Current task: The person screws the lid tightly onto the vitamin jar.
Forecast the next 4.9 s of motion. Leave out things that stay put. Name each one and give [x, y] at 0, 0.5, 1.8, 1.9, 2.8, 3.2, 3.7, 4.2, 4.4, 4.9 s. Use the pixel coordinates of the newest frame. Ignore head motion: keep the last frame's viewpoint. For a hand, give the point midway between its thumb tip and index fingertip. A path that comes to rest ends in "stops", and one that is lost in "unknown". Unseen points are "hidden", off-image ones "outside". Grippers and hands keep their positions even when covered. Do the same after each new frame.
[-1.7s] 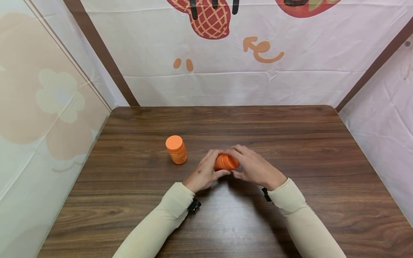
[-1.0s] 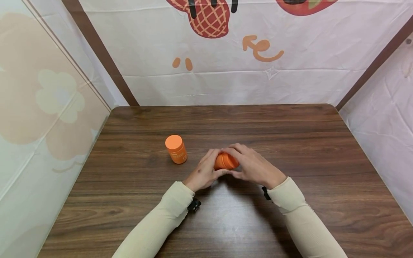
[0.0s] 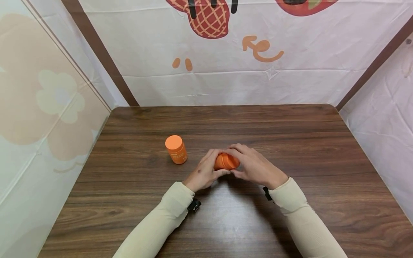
orange vitamin jar with screw lid: [226, 161] [226, 161] [227, 161] [227, 161] [226, 161] [227, 161] [227, 161] [226, 159] [226, 159] [239, 158]
left hand: [220, 162] [219, 162] [220, 162] [219, 162] [219, 161] [220, 162] [220, 162] [218, 161] [218, 161] [231, 159]
right hand: [219, 162] [219, 160] [219, 162] [219, 162] [219, 161] [221, 161] [220, 160] [222, 158] [222, 159] [235, 156]

